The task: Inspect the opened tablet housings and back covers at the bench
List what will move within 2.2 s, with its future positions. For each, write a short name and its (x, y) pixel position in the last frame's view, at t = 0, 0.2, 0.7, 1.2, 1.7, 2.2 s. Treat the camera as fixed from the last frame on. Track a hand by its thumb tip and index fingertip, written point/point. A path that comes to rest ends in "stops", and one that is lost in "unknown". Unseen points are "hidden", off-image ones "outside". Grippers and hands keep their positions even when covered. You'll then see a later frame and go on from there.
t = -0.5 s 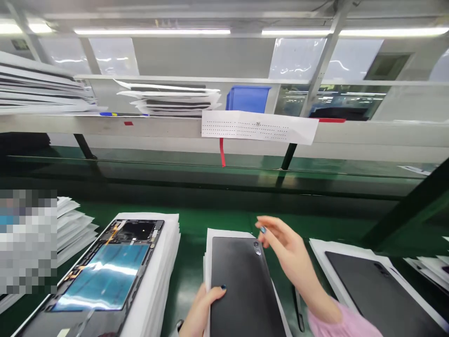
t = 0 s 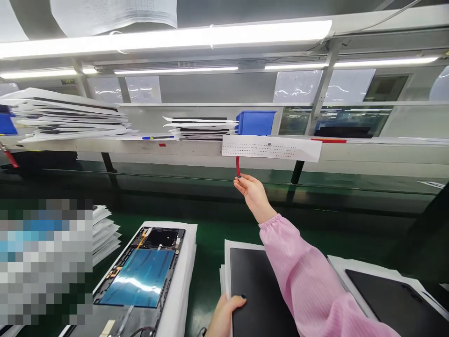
dark gray tablet housing: (257, 293) (259, 294) (256, 284) (249, 299) (259, 309) (257, 307)
white foam sheet: (254, 288) (255, 289) (251, 281) (248, 296) (254, 303) (251, 301)
right hand: (240, 172)/(238, 172) (240, 172)/(238, 172) (240, 172)/(237, 171) (234, 176)/(232, 176) (256, 223)/(255, 221) (255, 243)/(257, 242)

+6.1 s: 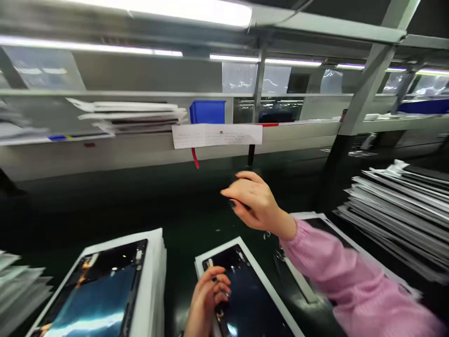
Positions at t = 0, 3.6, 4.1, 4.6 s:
dark gray tablet housing with blue film inside: (95, 295) (297, 221) (254, 244) (226, 259)
white foam sheet: (103, 290) (335, 210) (265, 238) (221, 255)
right hand: (226, 197)/(220, 194) (316, 242)/(317, 226) unknown

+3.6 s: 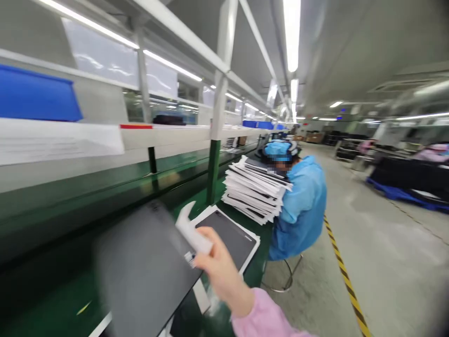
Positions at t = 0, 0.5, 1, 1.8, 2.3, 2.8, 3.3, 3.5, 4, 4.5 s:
dark gray tablet housing with blue film inside: (144, 276) outside outside outside outside outside outside outside outside outside
white foam sheet: (191, 230) (122, 308) outside outside outside outside outside outside outside outside

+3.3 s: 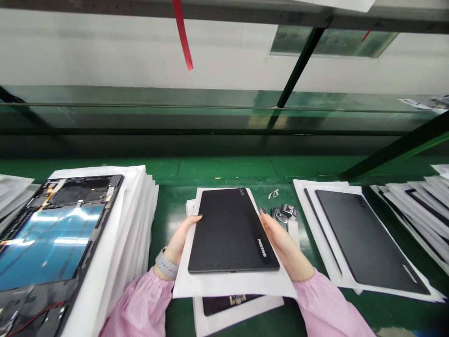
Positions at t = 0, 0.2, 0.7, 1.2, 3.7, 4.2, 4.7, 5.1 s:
dark gray tablet housing with blue film inside: (230, 230) (229, 230) (227, 225) (232, 234) (230, 252) (231, 250) (215, 238) (215, 220)
white foam sheet: (230, 242) (231, 241) (233, 237) (234, 244) (231, 246) (231, 244) (207, 239) (210, 233)
right hand: (259, 212)/(257, 226) (268, 217)/(268, 230) (280, 215)/(264, 205) (256, 211)/(244, 210) (272, 244)/(258, 224) (270, 246)/(255, 226) (247, 223)/(254, 230) (254, 229)/(242, 214)

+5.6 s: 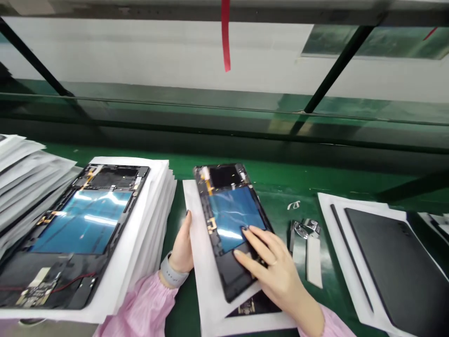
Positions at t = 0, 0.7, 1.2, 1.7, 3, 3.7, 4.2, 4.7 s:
dark gray tablet housing with blue film inside: (235, 227) (223, 228) (222, 227) (225, 225) (237, 246) (240, 243) (243, 247) (246, 251)
white foam sheet: (221, 251) (217, 240) (215, 238) (218, 235) (239, 253) (241, 249) (244, 252) (246, 252)
left hand: (198, 208)/(219, 210) (200, 213)/(215, 210) (200, 213)/(215, 209) (198, 212)/(216, 206) (210, 223)/(225, 223) (210, 224)/(224, 228) (210, 225)/(223, 228) (208, 228)/(221, 231)
right hand: (260, 257)/(237, 252) (247, 267)/(231, 267) (247, 266)/(230, 266) (251, 264)/(240, 254) (264, 232)/(257, 219) (270, 234)/(260, 222) (272, 234)/(265, 219) (275, 245)/(270, 229)

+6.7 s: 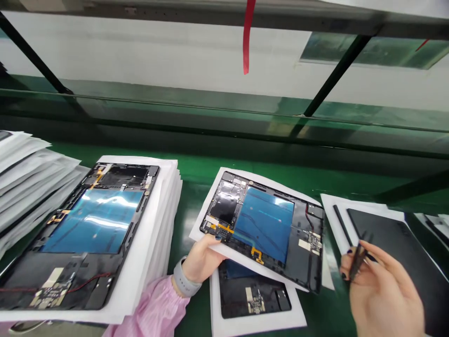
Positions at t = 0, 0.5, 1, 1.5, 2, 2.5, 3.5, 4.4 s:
dark gray tablet housing with blue film inside: (264, 227) (261, 220) (263, 218) (261, 217) (261, 218) (256, 217) (261, 218) (262, 217)
white foam sheet: (258, 226) (254, 219) (253, 214) (251, 213) (252, 214) (247, 213) (251, 214) (252, 213)
black tweezers: (356, 261) (307, 268) (272, 261) (272, 259) (271, 265) (272, 264) stops
left hand: (222, 236)/(228, 220) (228, 243)/(234, 237) (233, 244)/(242, 243) (231, 242)/(239, 241) (230, 243)/(238, 238) (230, 241)/(237, 236) (230, 240)/(239, 239) (232, 244)/(238, 241)
right hand: (357, 257)/(352, 245) (282, 255)/(281, 256) (253, 255)/(247, 248) (253, 254)/(248, 251) (251, 259)/(247, 255) (255, 259)/(250, 255) (252, 256)/(250, 253) (251, 258)/(248, 254)

